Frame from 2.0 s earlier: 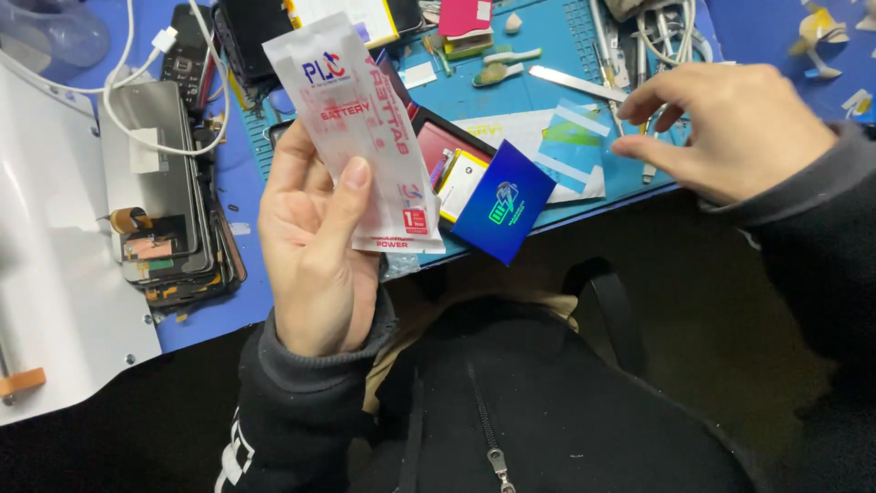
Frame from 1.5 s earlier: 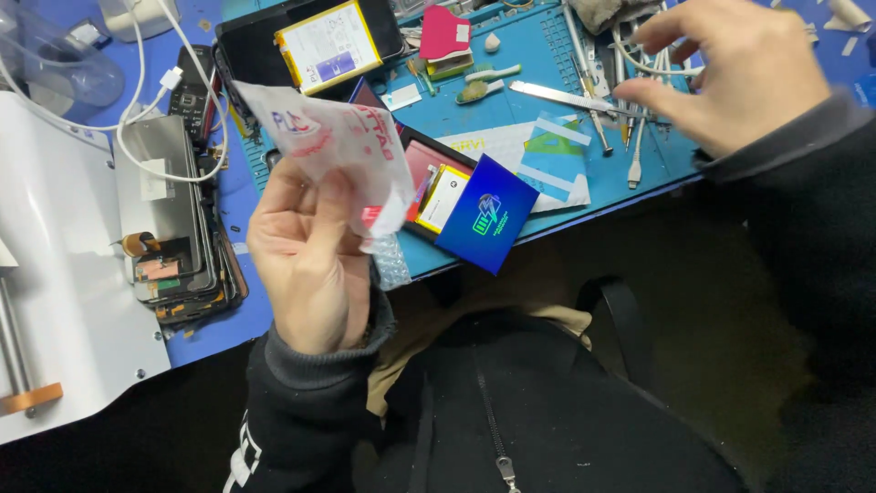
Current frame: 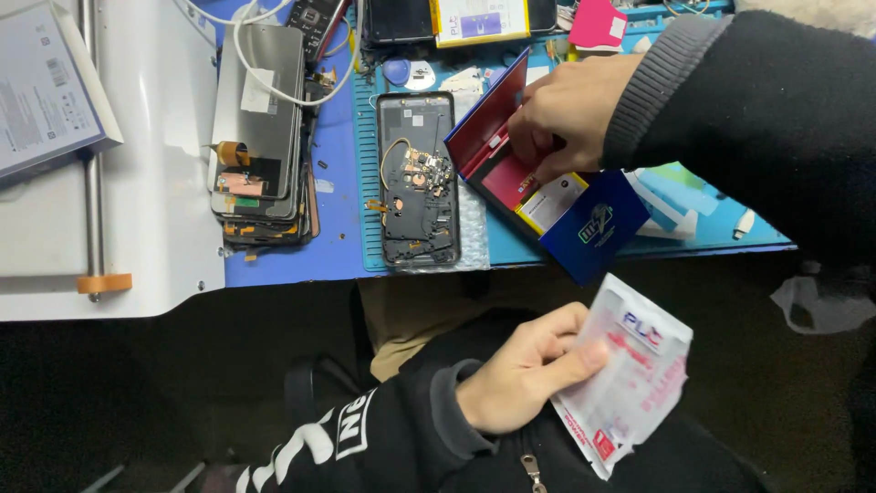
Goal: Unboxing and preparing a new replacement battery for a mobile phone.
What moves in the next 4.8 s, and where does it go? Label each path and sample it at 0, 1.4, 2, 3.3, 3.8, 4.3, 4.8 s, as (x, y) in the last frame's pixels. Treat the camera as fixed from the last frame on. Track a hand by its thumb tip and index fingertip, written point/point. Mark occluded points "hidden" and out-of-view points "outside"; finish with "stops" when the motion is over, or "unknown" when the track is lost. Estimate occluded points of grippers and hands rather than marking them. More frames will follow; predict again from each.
translucent PLC battery pouch: (623, 373) (553, 171) (573, 169) (568, 180) (576, 158) (549, 194) (580, 201)
yellow-edged Motorola battery: (552, 200) (788, 76) (758, 119) (807, 100) (678, 153) (629, 180) (612, 189)
left hand: (597, 345)/(617, 339) (500, 172)/(525, 170) (521, 167)/(547, 158) (540, 170)/(545, 151) (580, 170)/(580, 147) (478, 120)/(562, 120) (496, 125)/(584, 96)
right hand: (539, 186)/(535, 163) outside (812, 89)/(831, 31) (874, 74)/outside (716, 121)/(701, 78) (663, 166)/(648, 129) (637, 172)/(628, 104)

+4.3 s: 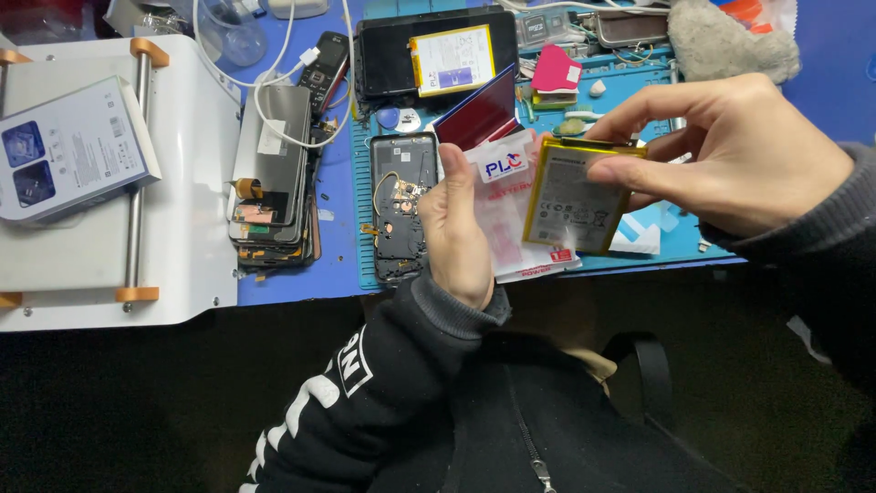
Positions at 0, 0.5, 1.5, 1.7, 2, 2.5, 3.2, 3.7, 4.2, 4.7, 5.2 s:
translucent PLC battery pouch: (509, 208) (532, 211) (529, 213) (531, 233) (552, 265) (595, 289) (549, 121) (531, 204) (513, 189) (513, 189) hidden
yellow-edged Motorola battery: (580, 196) (559, 202) (535, 218) (534, 239) (553, 270) (595, 292) (549, 125) (533, 210) (519, 197) (519, 197) hidden
shiny blue flip-open battery box: (482, 120) (482, 120) (482, 120) (482, 120) (482, 120) (482, 120) (514, 193) (512, 184) (519, 194) (518, 194) (533, 202)
left hand: (446, 151)/(522, 150) (458, 153)/(536, 130) (448, 165)/(517, 105) (448, 162)/(519, 112) (521, 200)/(553, 170) (504, 245)/(516, 181) (568, 303)/(594, 262) (555, 278)/(583, 242) (547, 280)/(553, 223) (540, 265)/(547, 229) (546, 281)/(550, 236)
right hand: (608, 183)/(596, 154) (581, 187)/(569, 134) (591, 168)/(588, 115) (585, 199)/(568, 149) (589, 246)/(565, 164) (624, 275)/(604, 195) (578, 93)/(575, 77) (540, 196)/(516, 152) (616, 151)/(614, 115) (539, 178)/(510, 132) (600, 211)/(564, 188)

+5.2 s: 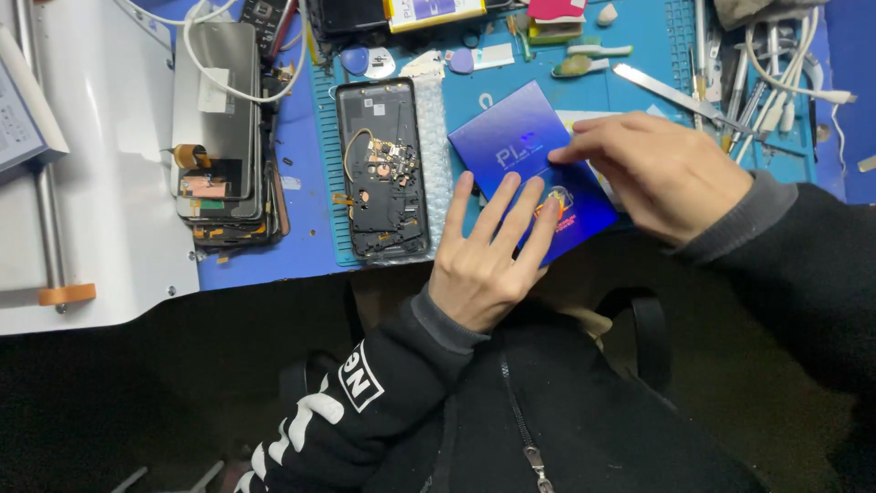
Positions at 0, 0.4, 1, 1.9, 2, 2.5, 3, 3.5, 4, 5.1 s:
shiny blue flip-open battery box: (534, 171) (533, 171) (528, 169) (527, 161) (528, 163) (535, 184) (542, 191) (541, 188) (540, 188) (537, 181)
round PLC seal sticker: hidden hidden hidden hidden hidden (569, 207) (550, 189) (546, 188) (543, 187) (539, 185)
left hand: (542, 254)/(549, 205) (537, 265)/(545, 200) (541, 262)/(535, 217) (542, 250)/(537, 211) (541, 251)/(536, 215) (532, 238)/(530, 237) (529, 247)/(527, 245) (525, 247)/(527, 240) (528, 247)/(527, 239) (525, 243)/(526, 233)
right hand: (606, 175)/(567, 148) (614, 189)/(596, 156) (576, 210)/(556, 184) (563, 203)/(562, 181) (564, 205)/(561, 182) (595, 221)/(579, 204) (574, 190)/(561, 179) (567, 180)/(590, 132) (567, 182)/(572, 138) (561, 168)/(592, 126)

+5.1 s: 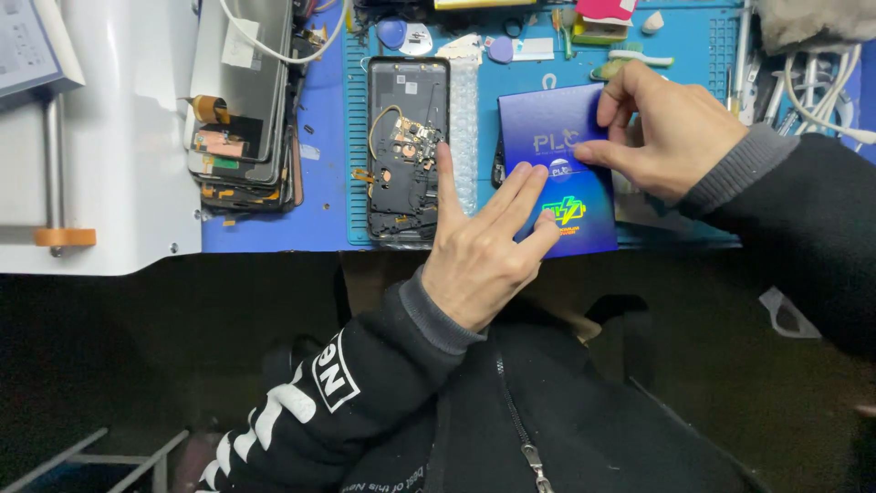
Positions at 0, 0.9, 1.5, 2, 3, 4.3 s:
shiny blue flip-open battery box: (557, 171) (579, 174) (628, 152) (633, 139) outside outside
white and blue PLC outer sleeve: (30, 48) (30, 48) (30, 48) outside (443, 137) (473, 93)
round PLC seal sticker: (560, 170) (560, 170) (615, 158) (616, 144) outside outside
left hand: (538, 233)/(541, 222) (546, 237)/(539, 233) (192, 118)/outside outside (468, 286)/(269, 139) (441, 156)/(325, 47)
right hand: (580, 162)/(617, 121) (613, 129)/(627, 42) (683, 110)/(676, 69) (685, 107)/(682, 71) outside outside

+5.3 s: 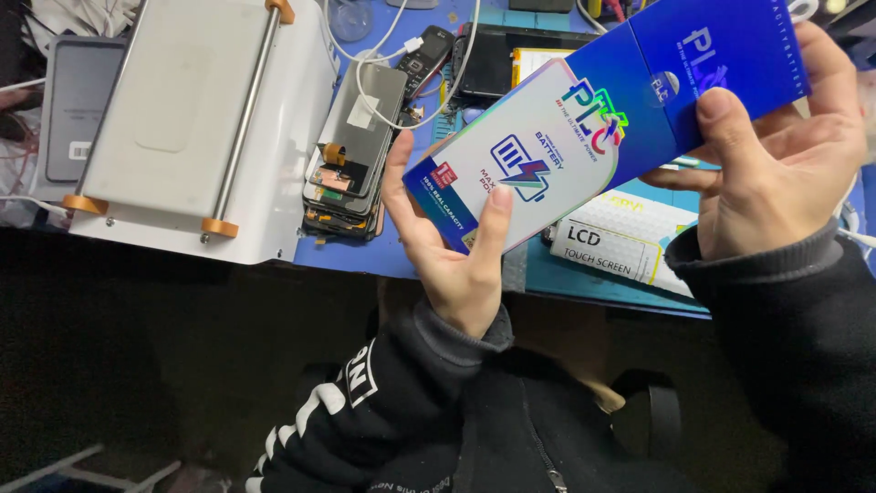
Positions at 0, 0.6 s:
shiny blue flip-open battery box: (660, 93) (604, 118)
left hand: (506, 192)/(409, 133) (468, 184)/(397, 135)
right hand: (707, 98)/(771, 34) (645, 175)/(682, 72)

